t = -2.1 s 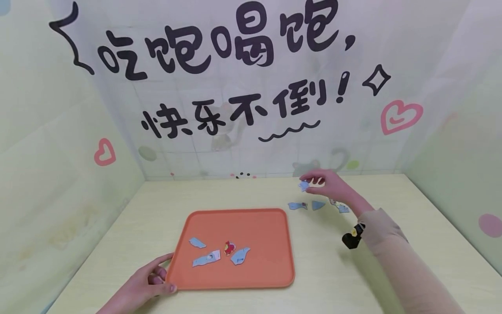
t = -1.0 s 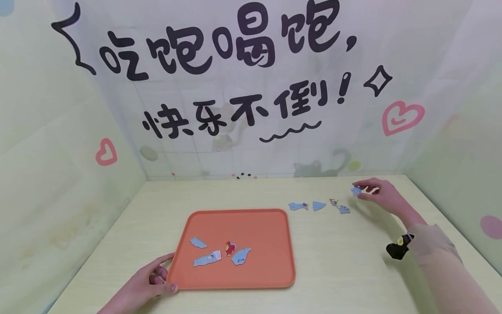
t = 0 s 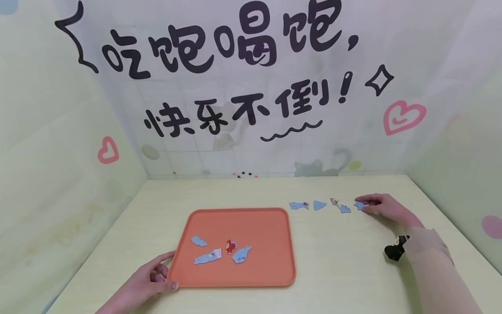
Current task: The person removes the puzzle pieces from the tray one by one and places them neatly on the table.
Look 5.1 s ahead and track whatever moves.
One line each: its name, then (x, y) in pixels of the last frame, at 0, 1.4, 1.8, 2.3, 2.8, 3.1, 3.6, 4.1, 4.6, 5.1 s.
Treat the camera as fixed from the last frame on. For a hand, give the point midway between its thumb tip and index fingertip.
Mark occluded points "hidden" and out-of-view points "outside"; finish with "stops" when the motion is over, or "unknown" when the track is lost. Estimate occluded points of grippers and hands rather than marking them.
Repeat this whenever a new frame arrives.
right hand: (349, 203) (349, 204) (349, 204) (341, 200) (299, 193) (274, 199) (245, 215) (232, 234) (229, 249) (229, 256)

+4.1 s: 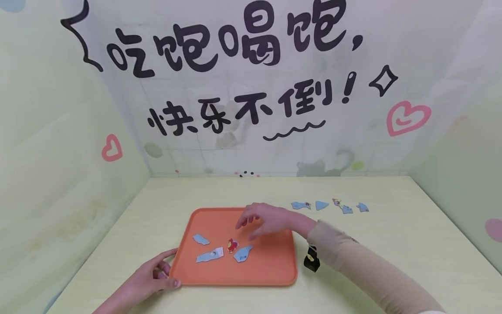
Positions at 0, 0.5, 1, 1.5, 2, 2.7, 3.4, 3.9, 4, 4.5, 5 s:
wide tapered blue puzzle piece: (242, 254) (242, 254) (242, 254) (243, 254) (250, 242) (265, 219) (282, 209) (298, 205) (301, 205) (304, 212) (306, 219)
right hand: (234, 233) (231, 247) (231, 255) (232, 255) (239, 243) (254, 220) (271, 209) (286, 205) (289, 205) (292, 211) (294, 219)

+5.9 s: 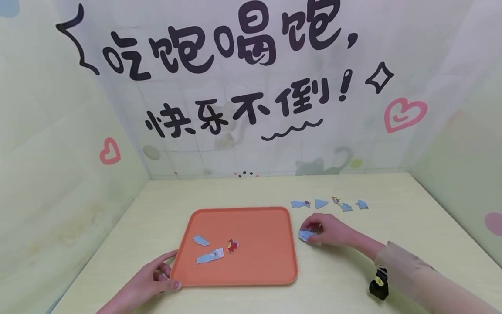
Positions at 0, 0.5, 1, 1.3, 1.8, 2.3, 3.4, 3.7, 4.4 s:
right hand: (296, 235) (296, 236) (296, 236) (296, 233) (294, 229) (291, 225) (243, 208) (230, 212) (217, 233)

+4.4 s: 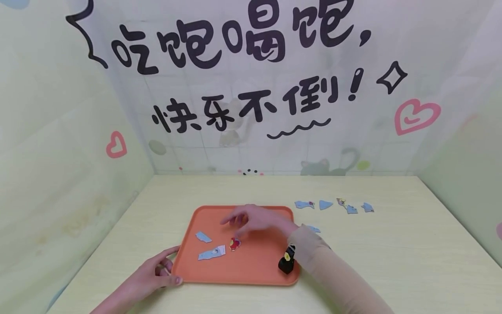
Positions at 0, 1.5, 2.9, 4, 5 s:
red puzzle piece: (235, 244) (235, 246) (269, 215) (308, 209) (328, 225)
right hand: (220, 230) (227, 243) (261, 213) (300, 208) (320, 223)

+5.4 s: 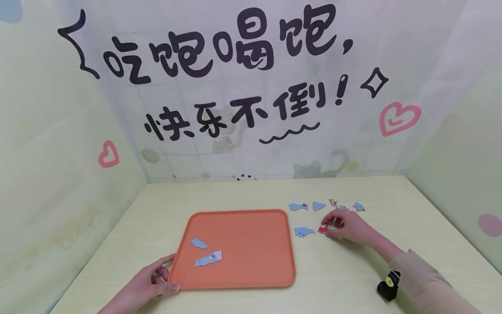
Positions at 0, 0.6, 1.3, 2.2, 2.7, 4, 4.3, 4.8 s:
right hand: (315, 228) (316, 230) (317, 230) (318, 232) (319, 232) (271, 212) (253, 213) (218, 223)

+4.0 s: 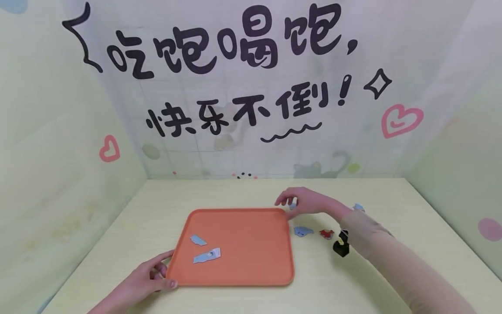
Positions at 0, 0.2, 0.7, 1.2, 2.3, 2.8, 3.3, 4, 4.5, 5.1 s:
long blue and white puzzle piece: (207, 256) (207, 256) (207, 256) (207, 256) (211, 256) (222, 246) (238, 233) (282, 219) (310, 216) (336, 220)
right hand: (272, 211) (254, 211) (218, 221) (200, 241) (206, 255) (219, 243) (234, 233) (277, 218) (305, 215) (330, 220)

